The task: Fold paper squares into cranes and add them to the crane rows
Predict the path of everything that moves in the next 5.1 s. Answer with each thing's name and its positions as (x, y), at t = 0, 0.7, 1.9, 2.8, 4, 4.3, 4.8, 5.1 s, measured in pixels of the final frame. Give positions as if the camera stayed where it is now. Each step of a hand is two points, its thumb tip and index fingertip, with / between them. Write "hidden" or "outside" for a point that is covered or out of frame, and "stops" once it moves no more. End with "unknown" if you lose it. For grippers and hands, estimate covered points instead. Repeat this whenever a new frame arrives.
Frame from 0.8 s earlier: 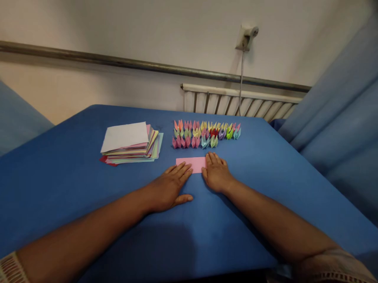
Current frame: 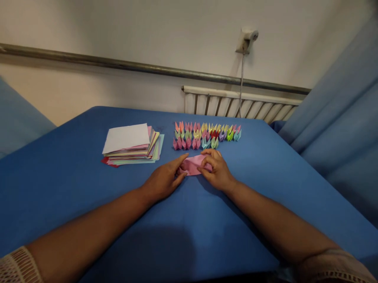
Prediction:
left hand: (186, 175)/(190, 157) (177, 168)/(182, 166) (180, 168)/(175, 168) (195, 188)/(186, 163) (184, 169)/(181, 154) (185, 170)/(183, 157) (183, 170)/(181, 151) (184, 164)/(177, 147)
right hand: (200, 168)/(202, 168) (212, 159)/(204, 155) (203, 167)/(206, 162) (193, 182)/(197, 163) (200, 165)/(205, 152) (197, 169)/(201, 153) (198, 168)/(203, 147) (201, 160)/(202, 150)

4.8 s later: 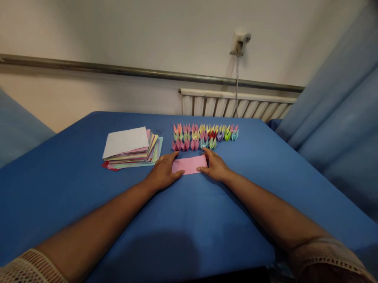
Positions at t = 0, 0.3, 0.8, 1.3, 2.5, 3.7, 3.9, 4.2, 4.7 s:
pink paper square: (190, 165) (190, 161) (190, 156) (188, 161) (192, 166) (188, 170) (189, 168) (194, 170) (193, 172)
left hand: (183, 171)/(180, 153) (183, 165)/(176, 149) (182, 161)/(181, 158) (184, 165)/(184, 159) (187, 170)/(183, 171) (184, 164)/(180, 158) (182, 164)/(181, 156) (193, 186)/(198, 166) (195, 199)/(195, 171)
right hand: (198, 169)/(201, 148) (200, 161)/(201, 151) (201, 158)/(202, 162) (199, 161)/(202, 166) (191, 173)/(193, 169) (192, 169)/(194, 173) (194, 168)/(195, 171) (196, 169)/(197, 166) (197, 188)/(192, 173)

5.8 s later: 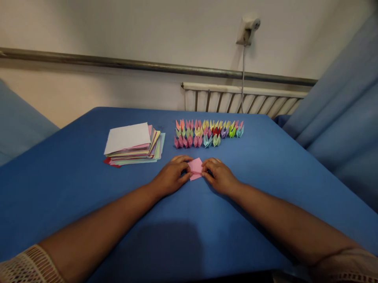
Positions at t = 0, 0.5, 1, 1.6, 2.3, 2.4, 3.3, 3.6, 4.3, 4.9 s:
left hand: (192, 174)/(190, 175) (191, 172)/(195, 166) (191, 177)/(197, 175) (199, 183)/(201, 178) (186, 170)/(190, 169) (185, 171)/(191, 169) (188, 174)/(191, 171) (188, 170)/(188, 171) (189, 171)/(195, 167) (187, 170)/(190, 170)
right hand: (203, 173)/(203, 174) (204, 174)/(198, 172) (204, 181)/(197, 173) (206, 175)/(200, 172) (203, 165)/(198, 164) (202, 167)/(199, 167) (204, 171)/(198, 165) (199, 167)/(200, 169) (199, 165)/(199, 162) (199, 167)/(194, 164)

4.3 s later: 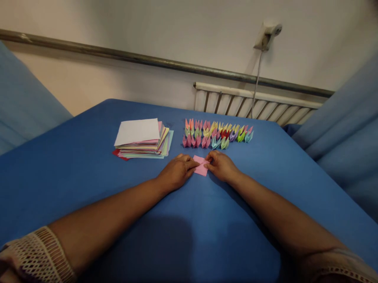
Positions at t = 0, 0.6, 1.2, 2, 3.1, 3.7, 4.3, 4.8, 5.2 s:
pink paper square: (200, 165) (199, 166) (199, 166) (199, 167) (196, 159) stops
left hand: (196, 170)/(201, 166) (194, 169)/(196, 169) (197, 179)/(201, 174) (198, 178)/(198, 175) (195, 168)/(194, 168) (192, 164)/(190, 166) (190, 169)/(197, 167) (193, 174)/(196, 167) (195, 173)/(199, 165)
right hand: (205, 165)/(205, 162) (205, 167)/(200, 164) (207, 170)/(200, 168) (206, 174)/(200, 168) (198, 170)/(198, 165) (200, 163)/(201, 165) (201, 168)/(196, 167) (203, 171)/(198, 168) (205, 170)/(199, 168)

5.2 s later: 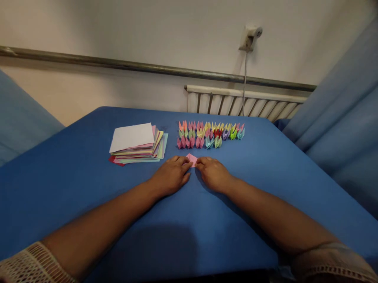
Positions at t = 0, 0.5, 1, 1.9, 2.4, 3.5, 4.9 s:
pink paper square: (191, 160) (193, 161) (192, 161) (191, 164) (193, 166) (192, 168) (191, 157)
left hand: (190, 174)/(194, 166) (190, 171)/(192, 165) (189, 168)/(191, 167) (188, 164)/(185, 148) (192, 168)/(188, 155) (190, 163)/(188, 151) (187, 160)/(186, 154)
right hand: (200, 170)/(194, 169) (201, 164)/(197, 157) (199, 162)/(197, 159) (199, 161)/(197, 159) (193, 164)/(195, 164) (197, 160)/(200, 161) (199, 159)/(198, 153)

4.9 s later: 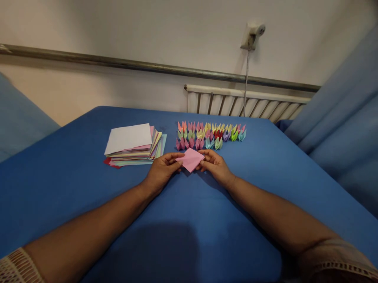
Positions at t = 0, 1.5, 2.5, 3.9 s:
pink paper square: (191, 160) (189, 169) (190, 170) (187, 168)
right hand: (199, 162)/(198, 155) (197, 171)/(193, 155) (198, 169)/(192, 166) (191, 179)/(191, 169)

